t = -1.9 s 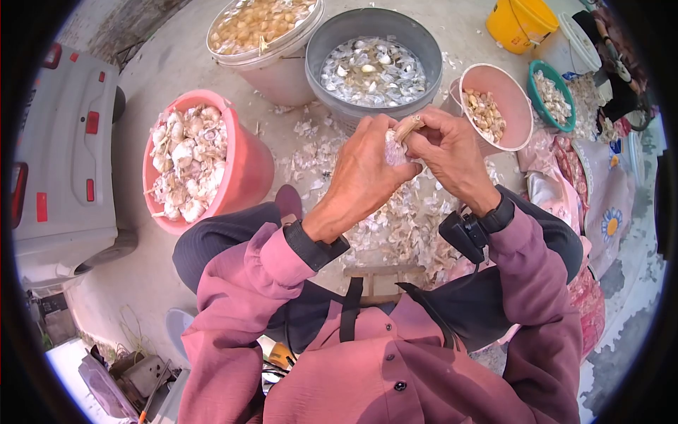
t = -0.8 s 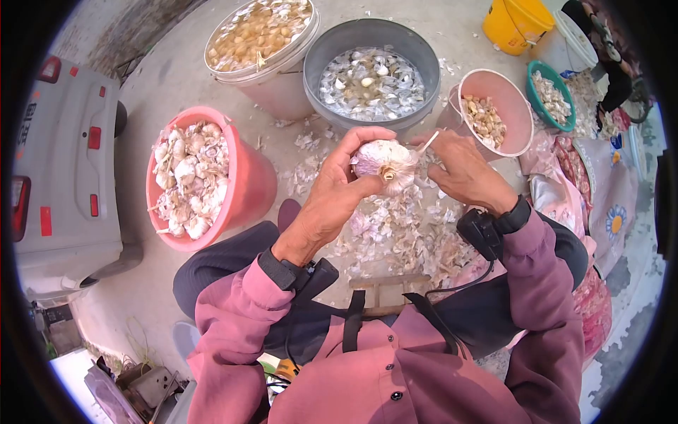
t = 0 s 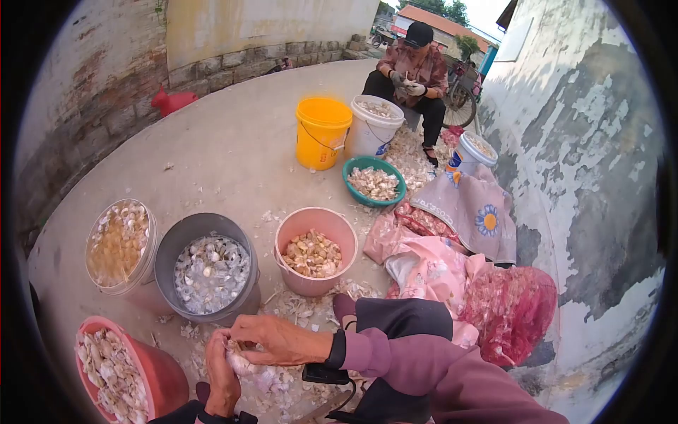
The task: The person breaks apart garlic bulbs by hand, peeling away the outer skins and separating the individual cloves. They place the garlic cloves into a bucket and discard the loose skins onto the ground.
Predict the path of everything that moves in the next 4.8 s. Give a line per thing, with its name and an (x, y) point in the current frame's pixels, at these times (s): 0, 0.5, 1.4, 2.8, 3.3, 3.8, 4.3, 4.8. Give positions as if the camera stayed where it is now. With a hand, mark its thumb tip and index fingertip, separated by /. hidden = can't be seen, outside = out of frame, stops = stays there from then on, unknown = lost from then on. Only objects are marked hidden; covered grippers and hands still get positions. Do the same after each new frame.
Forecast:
garlic bulb: (242, 357) (241, 357) (242, 350) (239, 352) (248, 353) (248, 359) (247, 361) (247, 345)
left hand: (218, 335)/(234, 335) (212, 332)/(235, 342) (219, 333)/(226, 330) (243, 363)/(233, 338) (265, 364)/(246, 340) (264, 373)/(251, 339) (269, 377)/(251, 345) (249, 351)/(240, 324)
right hand: (248, 352)/(236, 339) (249, 352)/(233, 338) (242, 336)/(242, 331) (260, 336)/(258, 328) (259, 356)/(252, 352) (259, 361)/(255, 353) (261, 366)/(247, 356) (242, 329)/(245, 327)

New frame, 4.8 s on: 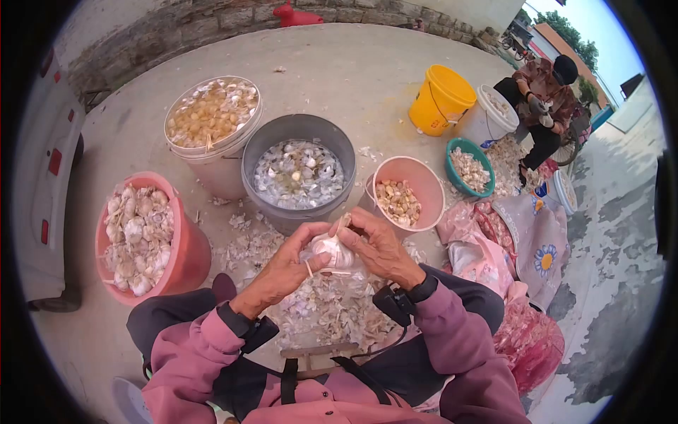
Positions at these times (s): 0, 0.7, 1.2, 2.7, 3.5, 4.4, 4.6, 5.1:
garlic bulb: (332, 251) (322, 266) (312, 253) (318, 246) (318, 252) (316, 257) (315, 254) (324, 254)
left hand: (331, 258)/(331, 229) (333, 280)/(324, 241) (327, 274)/(309, 235) (327, 268)/(315, 233) (321, 256)/(318, 231) (330, 273)/(320, 225) (324, 269)/(316, 223) (316, 264)/(315, 225)
right hand: (341, 232)/(339, 233) (322, 250)/(318, 252) (322, 252)/(318, 243) (342, 233)/(338, 231) (335, 252)/(325, 238) (335, 248)/(332, 241) (336, 245)/(335, 241) (340, 248)/(340, 243)

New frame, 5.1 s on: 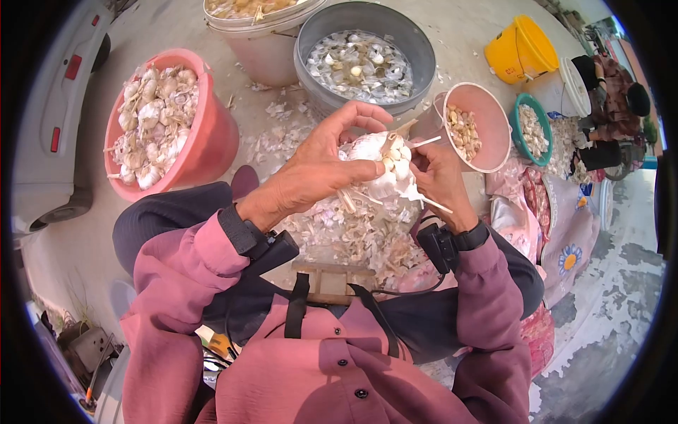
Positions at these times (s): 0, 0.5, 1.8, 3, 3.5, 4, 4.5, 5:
garlic bulb: (386, 163) (381, 157) (393, 167) (379, 146) (374, 132) (362, 139) (379, 153) (380, 152)
left hand: (381, 174)/(390, 122) (376, 165)/(384, 130) (393, 150)/(395, 136) (403, 168)/(389, 125) (389, 155)/(374, 106) (376, 166)/(368, 118) (399, 183)/(384, 130) (391, 172)/(386, 126)
right hand: (403, 162)/(404, 156) (452, 126)/(448, 120) (416, 144)/(414, 139) (409, 142)/(402, 138) (415, 142)/(408, 134) (422, 136)/(420, 127) (396, 168)/(393, 146) (398, 158)/(401, 146)

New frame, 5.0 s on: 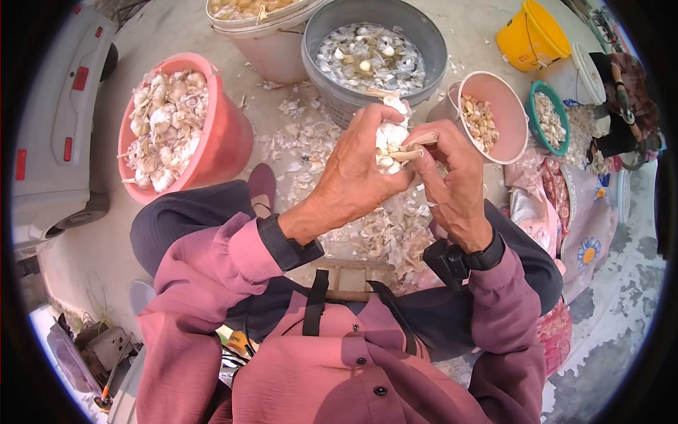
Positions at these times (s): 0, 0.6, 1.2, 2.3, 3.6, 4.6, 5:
garlic bulb: (392, 146) (396, 157) (387, 144) (397, 144) (406, 128) (388, 135) (396, 135)
left hand: (404, 166)/(397, 119) (410, 186)/(403, 131) (401, 170)/(403, 116) (398, 168)/(403, 114) (395, 155)/(412, 90) (406, 169)/(391, 107) (408, 175)/(407, 111)
right hand: (411, 152)/(413, 139) (425, 141)/(417, 140) (406, 155)/(409, 138) (413, 148)/(416, 137) (416, 135)/(410, 127) (427, 123)/(440, 110) (393, 147)/(412, 130)

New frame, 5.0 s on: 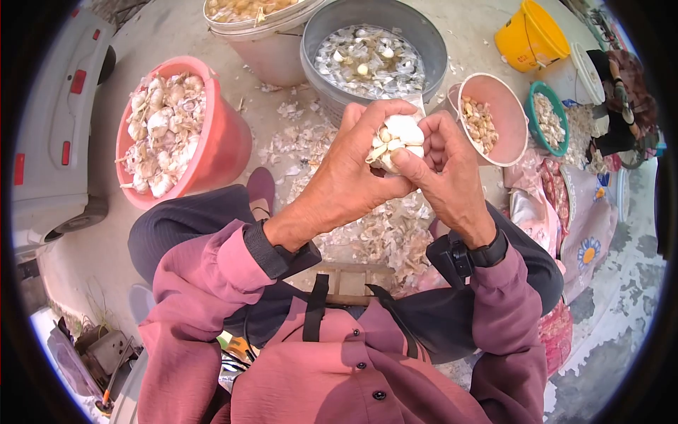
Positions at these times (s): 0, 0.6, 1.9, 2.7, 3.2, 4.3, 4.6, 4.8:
garlic bulb: (397, 141) (393, 155) (394, 143) (390, 148) (386, 152) (359, 103) (366, 139) (378, 155)
garlic cloves: hidden hidden hidden hidden hidden (422, 135) (439, 129) (440, 128)
left hand: (409, 181)/(408, 116) (414, 191)/(415, 127) (415, 190)/(412, 102) (400, 179)/(402, 121) (407, 181)/(402, 130) (379, 108)/(358, 80) (368, 107)/(370, 117) (393, 119)/(389, 127)
right hand: (395, 153)/(414, 136) (409, 148)/(407, 113) (459, 132)/(436, 150) (395, 149)/(400, 148) (400, 141)/(401, 142) (427, 134)/(416, 119) (439, 138)/(438, 102) (435, 145)/(439, 111)

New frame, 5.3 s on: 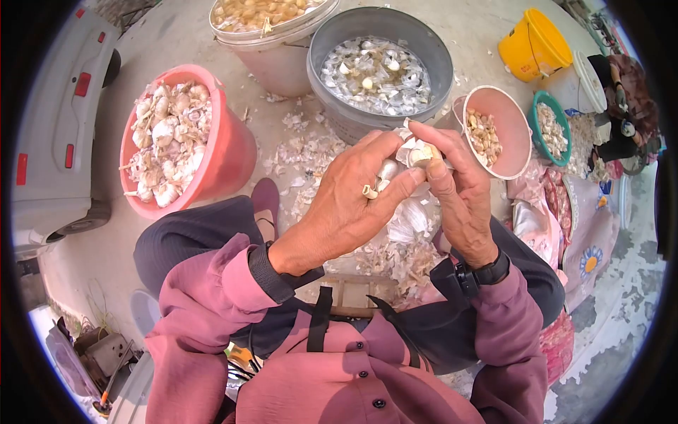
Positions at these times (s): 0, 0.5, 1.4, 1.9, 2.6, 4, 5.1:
garlic bulb: (387, 175) (381, 162) (387, 169) (391, 159) (390, 164) (376, 169) (387, 174)
garlic cloves: (420, 153) (409, 144) (411, 156) (410, 157) (423, 156) (407, 162) (428, 188)
left hand: (418, 175)/(410, 152) (398, 158)/(392, 143) (406, 163)/(401, 155) (407, 165)/(408, 142) (404, 170)/(401, 154) (401, 153)/(393, 168) (412, 169)/(395, 168)
right hand: (428, 165)/(415, 128) (410, 157)/(401, 131) (422, 155)/(402, 142) (418, 159)/(401, 147) (435, 129)/(407, 125) (421, 162)/(415, 145) (420, 155)/(408, 167)

